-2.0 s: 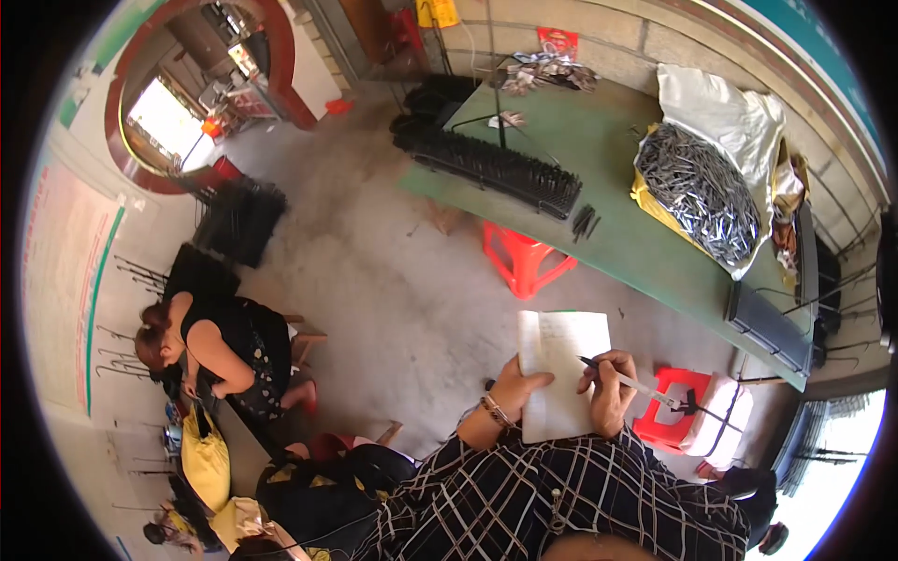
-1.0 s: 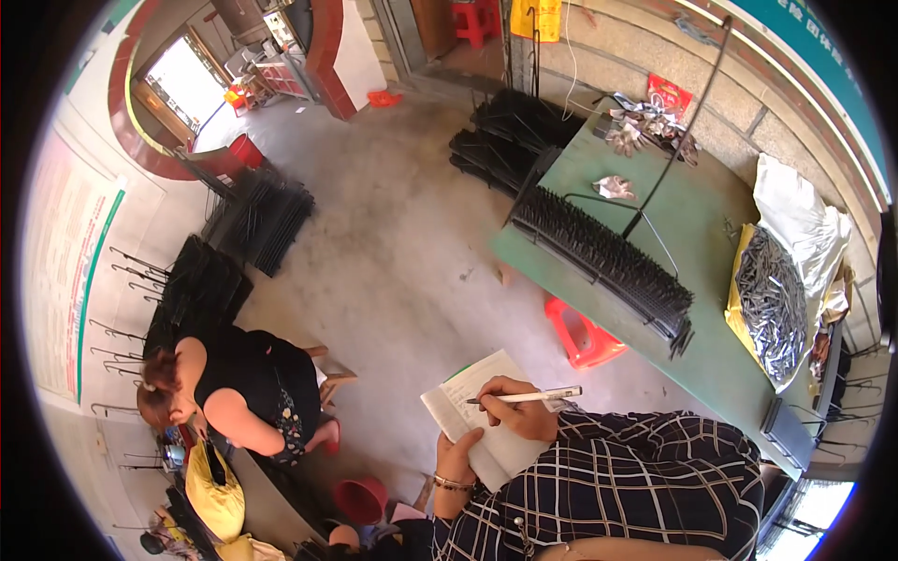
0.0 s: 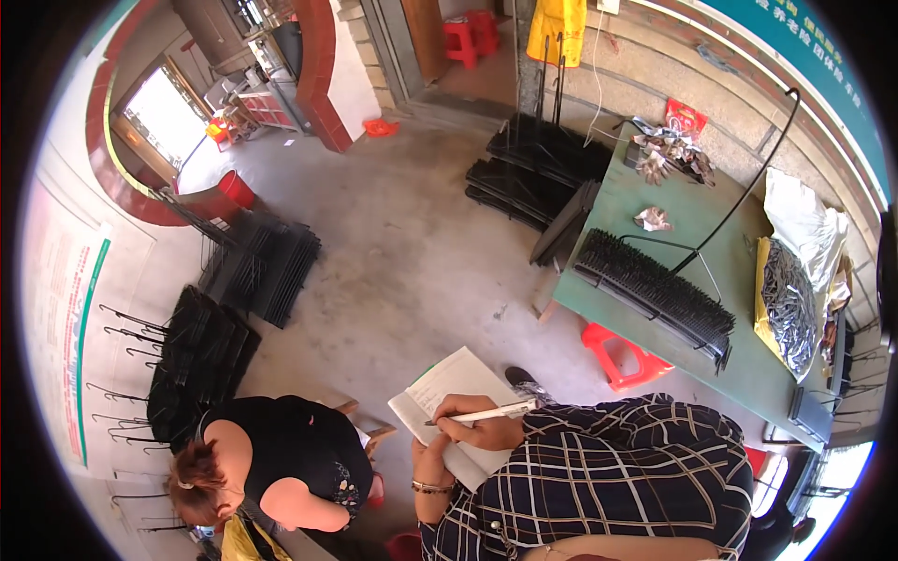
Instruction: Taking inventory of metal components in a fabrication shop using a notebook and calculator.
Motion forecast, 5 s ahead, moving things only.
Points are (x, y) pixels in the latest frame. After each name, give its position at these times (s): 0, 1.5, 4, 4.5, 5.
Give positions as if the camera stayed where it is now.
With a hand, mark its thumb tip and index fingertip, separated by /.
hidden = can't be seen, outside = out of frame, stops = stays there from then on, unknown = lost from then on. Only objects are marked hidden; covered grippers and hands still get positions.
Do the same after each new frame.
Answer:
open lined notebook: (456, 412) hidden (456, 390) stops
white pen: (483, 414) hidden (483, 356) stops

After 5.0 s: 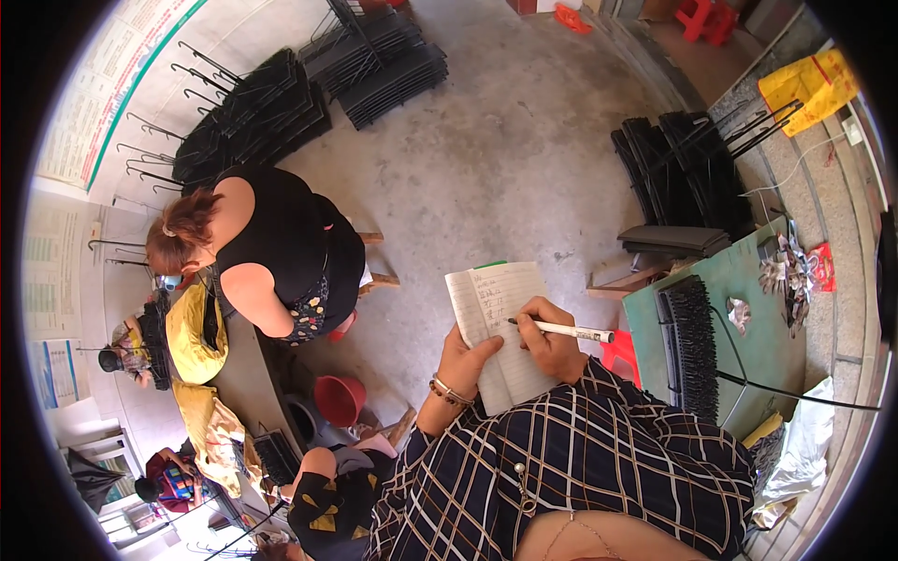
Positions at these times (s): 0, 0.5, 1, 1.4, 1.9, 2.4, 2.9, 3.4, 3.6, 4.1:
open lined notebook: (504, 335) (505, 335) (517, 337) (501, 351) (443, 381) (396, 419) (412, 440) (497, 547) outside outside
white pen: (561, 330) (558, 319) (583, 254) (536, 267) (472, 307) (363, 346) (359, 363) (435, 538) outside outside
right hand: (522, 317)/(523, 323) (522, 320)/(524, 326) (541, 243)/(536, 235) (495, 267)/(487, 260) (434, 314)/(431, 308) (345, 368)/(344, 366) (349, 387)/(352, 387) (441, 550)/(441, 548) outside outside

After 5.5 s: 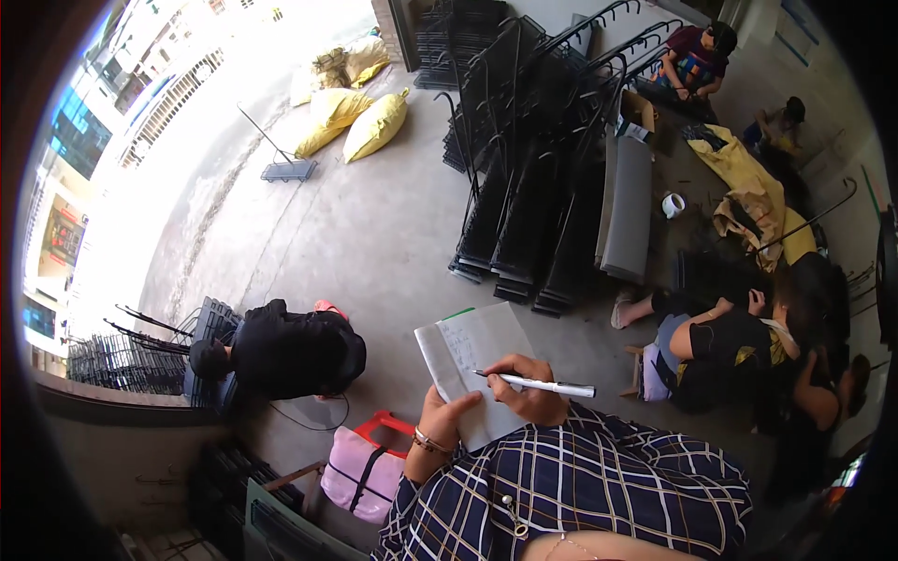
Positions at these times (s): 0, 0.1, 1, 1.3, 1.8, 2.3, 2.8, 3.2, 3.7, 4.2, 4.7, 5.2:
open lined notebook: (477, 370) (478, 367) (476, 338) (472, 340) (468, 340) (469, 341) (472, 342) (472, 341) (476, 343) (479, 343) (485, 336) (491, 330)
white pen: (536, 383) (539, 377) (522, 358) (515, 360) (516, 358) (513, 358) (528, 349) (530, 362) (527, 363) (534, 358) (545, 350) (550, 342)
left hand: (477, 397)/(472, 376) (484, 386)/(477, 365) (478, 358)/(473, 336) (472, 360)/(468, 337) (469, 358)/(465, 337) (471, 358)/(466, 337) (468, 361)/(466, 342) (473, 356)/(469, 338) (478, 359)/(472, 339) (481, 360)/(474, 337) unknown
right hand: (494, 380)/(492, 375) (498, 369)/(496, 366) (486, 341)/(486, 341) (480, 341)/(481, 340) (480, 341)/(480, 341) (479, 343)/(479, 342) (490, 339)/(485, 340) (492, 348)/(492, 348) (491, 346)/(490, 345) (501, 339)/(499, 339) (511, 333)/(508, 335) (517, 326)/(515, 328)

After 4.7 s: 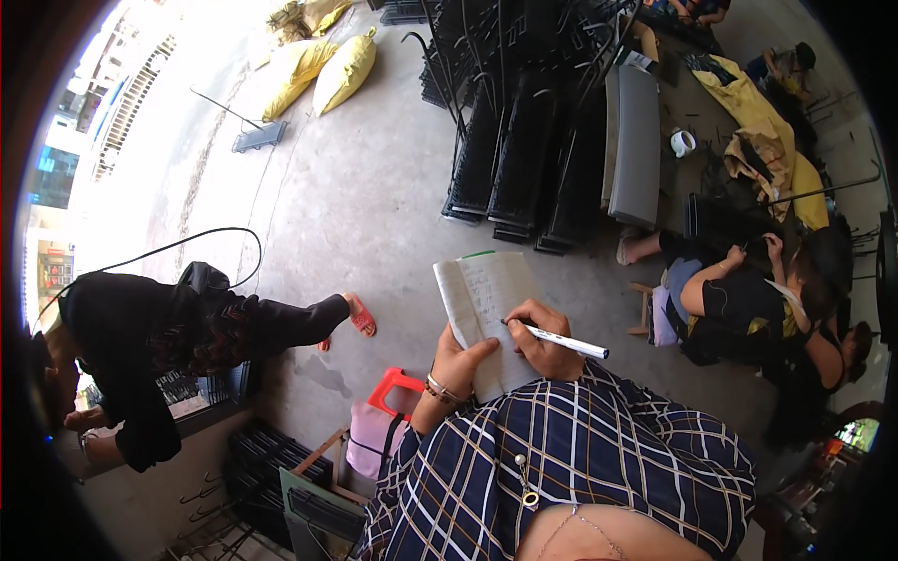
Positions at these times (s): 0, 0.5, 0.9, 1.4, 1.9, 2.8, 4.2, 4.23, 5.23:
open lined notebook: (488, 319) (493, 310) (498, 304) (460, 298) (411, 311) (543, 400) (576, 440) (580, 438) (648, 442)
white pen: (556, 338) (561, 327) (578, 312) (570, 315) (499, 365) (622, 452) (656, 476) (660, 472) (700, 461)
right hand: (516, 321)/(514, 322) (524, 312)/(521, 312) (537, 299)/(533, 301) (535, 297)/(529, 294) (463, 342)/(466, 334) (603, 432)/(604, 425) (641, 461)/(640, 455) (646, 458)/(645, 453) (681, 457)/(680, 452)

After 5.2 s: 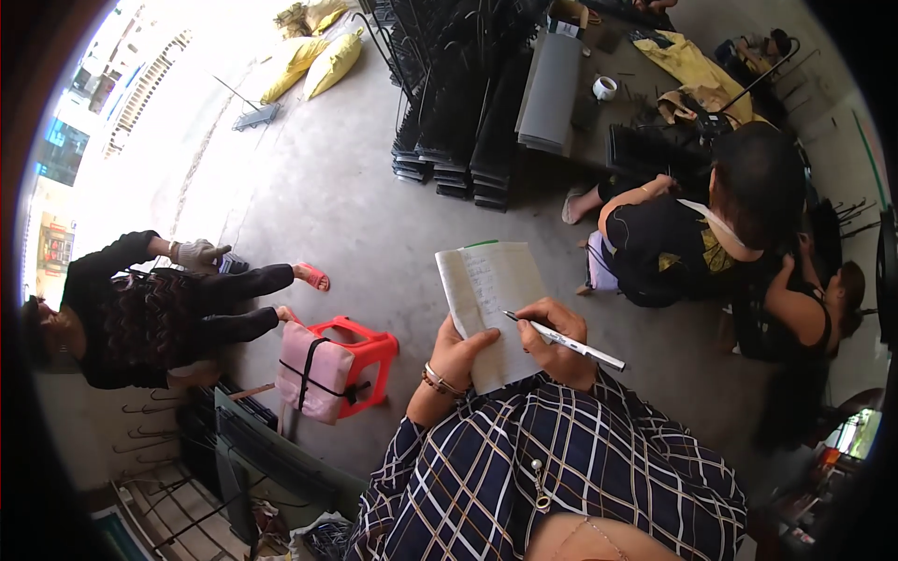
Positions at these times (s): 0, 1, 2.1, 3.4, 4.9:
open lined notebook: (495, 313) (500, 335) (503, 330) (493, 337) (487, 331)
white pen: (565, 341) (555, 363) (558, 360) (551, 356) (553, 331)
left hand: (494, 332)/(485, 306) (499, 363)/(499, 339) (500, 357)/(497, 334) (493, 361)/(491, 337) (489, 356)/(485, 331)
right hand: (528, 324)/(527, 317) (515, 349)/(515, 348) (518, 346)/(516, 345) (514, 343)/(512, 343) (513, 317)/(511, 314)

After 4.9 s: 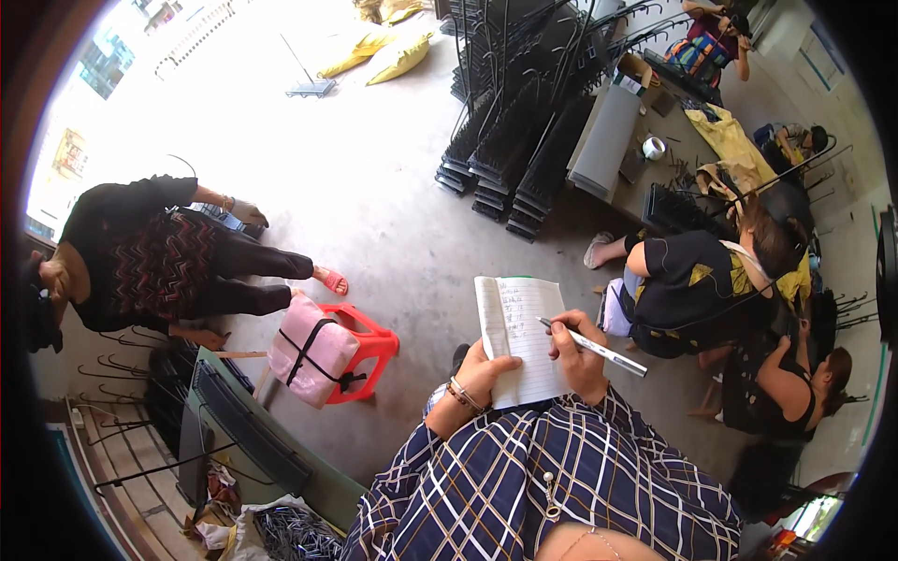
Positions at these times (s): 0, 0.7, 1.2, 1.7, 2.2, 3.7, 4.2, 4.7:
white pen: (592, 346) (587, 343) (582, 356) (583, 348) (571, 348) stops
left hand: (520, 363)/(518, 340) (506, 354)/(503, 330) stops
right hand: (558, 326)/(555, 324) (548, 329)/(545, 323) (549, 341)/(545, 333) (547, 338)/(543, 330) (534, 340)/(531, 337) stops

